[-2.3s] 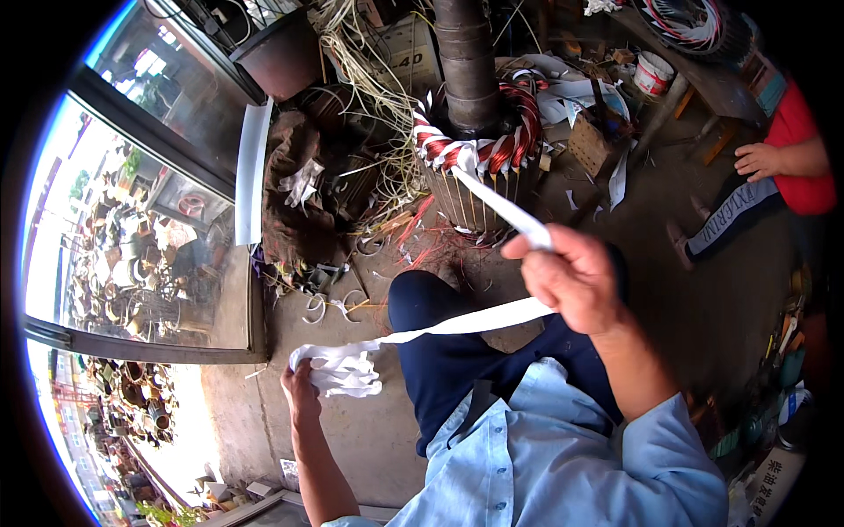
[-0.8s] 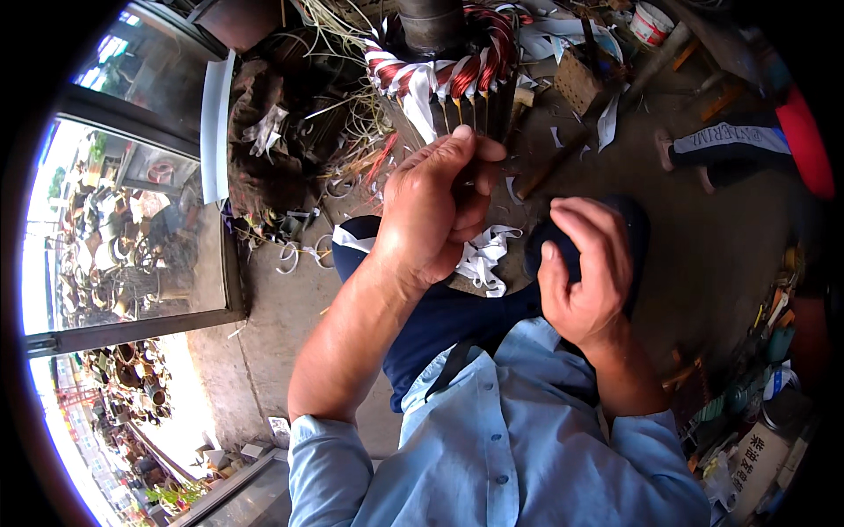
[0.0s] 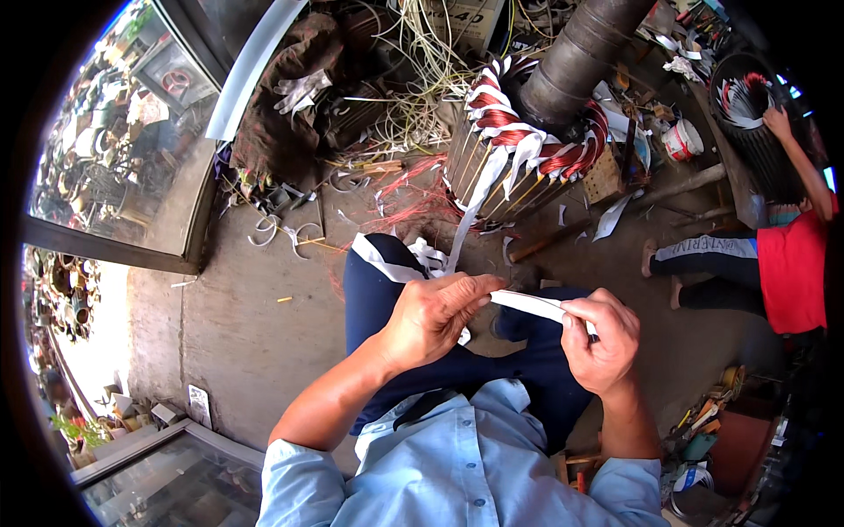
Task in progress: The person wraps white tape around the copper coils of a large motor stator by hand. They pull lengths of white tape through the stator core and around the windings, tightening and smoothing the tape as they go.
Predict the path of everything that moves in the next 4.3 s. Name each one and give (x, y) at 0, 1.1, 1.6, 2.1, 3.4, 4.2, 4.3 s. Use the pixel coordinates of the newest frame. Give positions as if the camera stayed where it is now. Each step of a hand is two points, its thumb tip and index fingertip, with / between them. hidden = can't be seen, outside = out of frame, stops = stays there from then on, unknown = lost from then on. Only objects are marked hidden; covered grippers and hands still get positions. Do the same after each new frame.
long white cloth tape: (429, 263) (428, 229) (433, 243) (427, 244) (407, 263) (396, 271) (394, 225)
thin copper wire needle: (530, 296) (593, 120) (568, 119) hidden hidden hidden hidden
left hand: (485, 303)/(500, 283) (505, 176)/(493, 177) (539, 191)/(536, 195) (508, 209)/(511, 209) (193, 378)/(209, 386) (426, 192)/(427, 211) (348, 251)/(349, 266)
right hand: (565, 313)/(571, 306) (613, 157)/(620, 151) (612, 134)/(615, 135) (556, 125)/(561, 128) (426, 175)/(418, 177) (355, 399)/(354, 391) (374, 329)/(373, 315)

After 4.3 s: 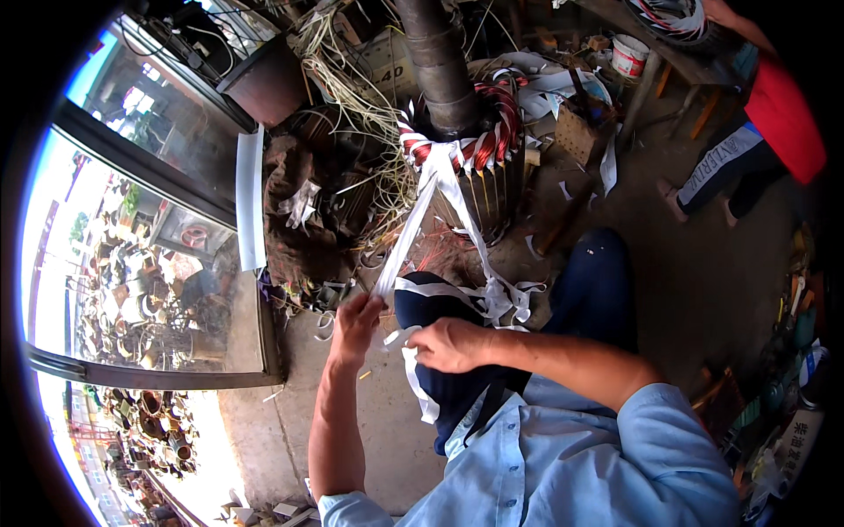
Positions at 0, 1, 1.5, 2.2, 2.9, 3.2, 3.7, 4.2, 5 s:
long white cloth tape: (402, 270) (423, 302) (384, 299) (406, 321) (380, 305) (395, 333) (427, 288) (387, 296) (403, 334)
left hand: (376, 305)/(384, 316) (405, 254)/(418, 264) (352, 369)/(358, 375) (350, 364)/(361, 374) (347, 388)/(352, 392) (346, 506)/(351, 508) (407, 257)/(417, 266) (367, 345)/(372, 351) (384, 295)/(395, 303)
right hand: (421, 356)/(419, 347) (427, 433)/(427, 430) (427, 285)/(430, 278) (409, 407)/(409, 404) (420, 280)/(425, 267) (418, 205)/(411, 210) (435, 465)/(434, 462) (430, 312)/(432, 299) (415, 445)/(414, 444)

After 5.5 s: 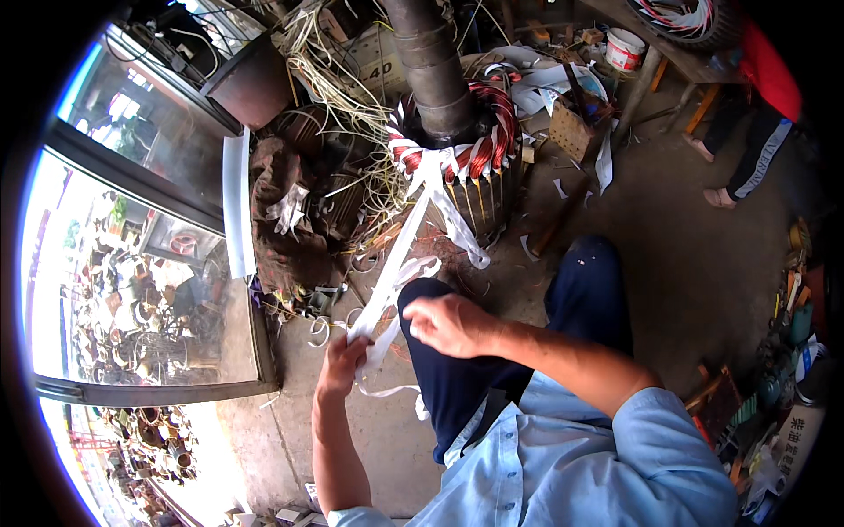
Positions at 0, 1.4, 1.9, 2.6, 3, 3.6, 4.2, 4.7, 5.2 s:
long white cloth tape: (382, 300) (400, 289) (394, 293) (373, 341) (380, 361) (413, 369) (342, 328) (354, 331) (358, 334)
thin copper wire needle: hidden hidden hidden hidden hidden (401, 326) (470, 206) (455, 118) (465, 126)
left hand: (365, 343)/(371, 348) (418, 266)/(416, 280) (408, 273)/(409, 287) (388, 371)/(395, 374) (344, 391)/(334, 383) (327, 338)/(340, 325) (411, 273)/(394, 248) (463, 279)/(453, 261) (451, 279)/(446, 265)
right hand: (416, 331)/(416, 318) (447, 167)/(438, 154) (471, 146)/(463, 141) (472, 189)/(463, 179) (466, 267)/(456, 253) (436, 336)/(429, 326) (508, 215)/(499, 204) (509, 116)/(502, 109) (495, 108)/(499, 107)

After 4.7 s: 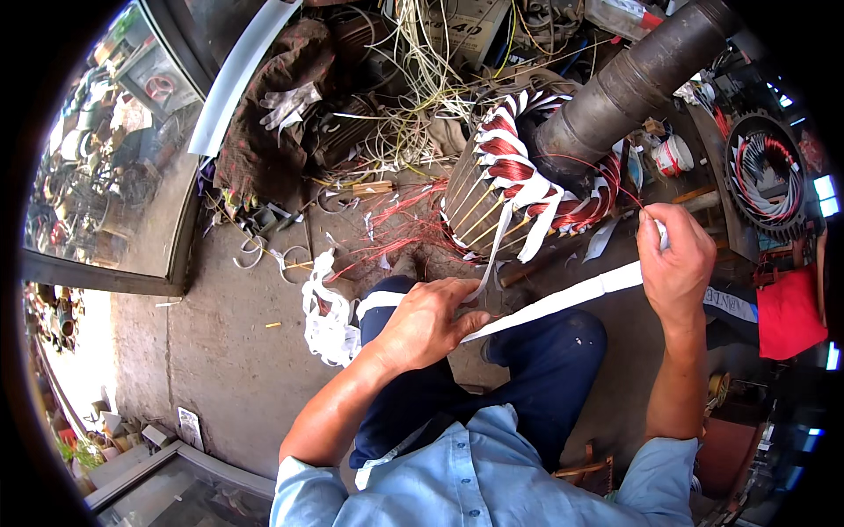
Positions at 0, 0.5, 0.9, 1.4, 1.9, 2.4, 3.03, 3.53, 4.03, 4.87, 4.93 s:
long white cloth tape: (336, 323) (333, 323) (363, 329) (403, 308) (346, 334) (340, 313) (332, 308) (379, 334) (314, 307) (385, 340) (384, 340)
thin copper wire needle: (596, 171) (578, 172) (444, 186) (473, 173) hidden hidden hidden hidden hidden hidden hidden
left hand: (485, 320)/(475, 288) (474, 314)/(468, 289) (424, 215)/(425, 192) (456, 164)/(474, 184) (212, 274)/(229, 298) (145, 503)/(153, 502) (162, 391)/(168, 387) (479, 185)/(473, 206) (201, 447)/(206, 453) (476, 193)/(468, 214) (484, 187)/(471, 204)
right hand: (644, 217)/(650, 211) (620, 183)/(621, 183) (559, 171)/(562, 171) (570, 172)/(569, 152) (506, 280)/(507, 239) (471, 285)/(489, 253) (347, 275)/(337, 277) (330, 460)/(333, 455) (390, 232)/(392, 232) (330, 477)/(332, 471) (329, 467)/(331, 461)

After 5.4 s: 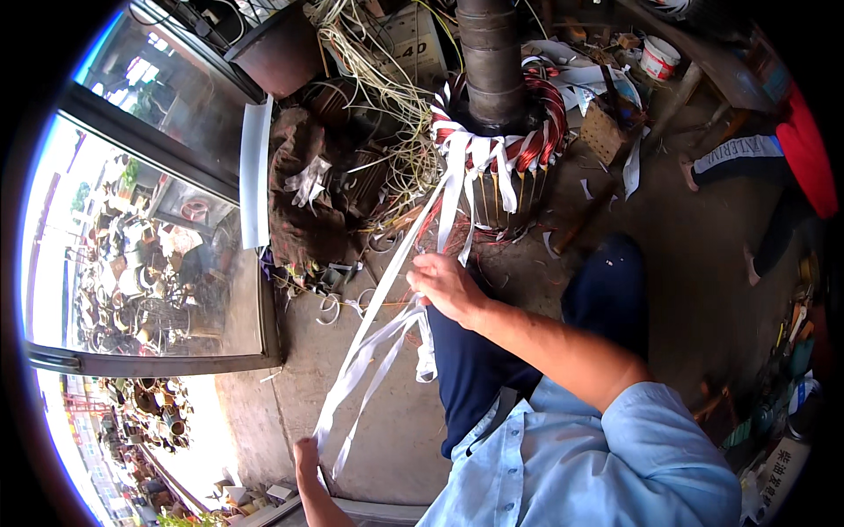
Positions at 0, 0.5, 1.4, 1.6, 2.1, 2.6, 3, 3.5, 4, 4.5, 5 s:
long white cloth tape: (369, 343) (392, 303) (368, 331) (342, 423) (394, 352) (422, 256) (367, 403) (397, 361) (425, 266) (404, 318) (396, 327)
left hand: (315, 441)/(319, 445) (320, 435)/(322, 443) (307, 429)/(311, 432) (312, 525)/(315, 526) (382, 307)/(388, 317) (390, 267)/(389, 279) (340, 502)/(344, 509) (371, 324)/(380, 332) (427, 222)/(424, 235) (377, 335)/(380, 338) (378, 348)/(379, 355)
right hand: (406, 274)/(412, 265) (384, 316)/(378, 316) (403, 275)/(412, 258) (405, 225)/(410, 222) (408, 417)/(408, 412) (418, 380)/(417, 363) (418, 221)/(421, 219) (405, 421)/(405, 416) (431, 435)/(426, 420) (482, 260)/(469, 232) (483, 314)/(491, 302)

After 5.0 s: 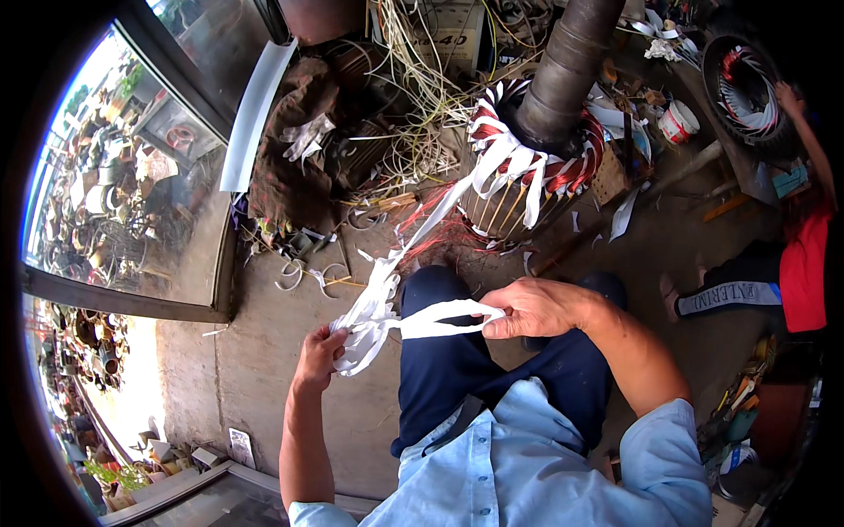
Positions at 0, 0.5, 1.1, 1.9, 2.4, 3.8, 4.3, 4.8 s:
long white cloth tape: (376, 314) (371, 320) (377, 320) (368, 327) (364, 320) (368, 305) (374, 318) (396, 312)
left hand: (345, 330)/(345, 338) (340, 338)/(341, 344) (343, 340)/(343, 349) (341, 350)/(341, 356) (321, 353)/(321, 359) (328, 317)/(327, 327) (344, 311)/(341, 322) (372, 313)/(366, 327)
right hand: (483, 322)/(486, 311) (498, 351)/(472, 308) (488, 191)/(489, 184) (523, 124)/(518, 110) (520, 139)/(521, 122) (486, 152)/(507, 151) (530, 180)/(554, 177) (544, 175)/(557, 170)

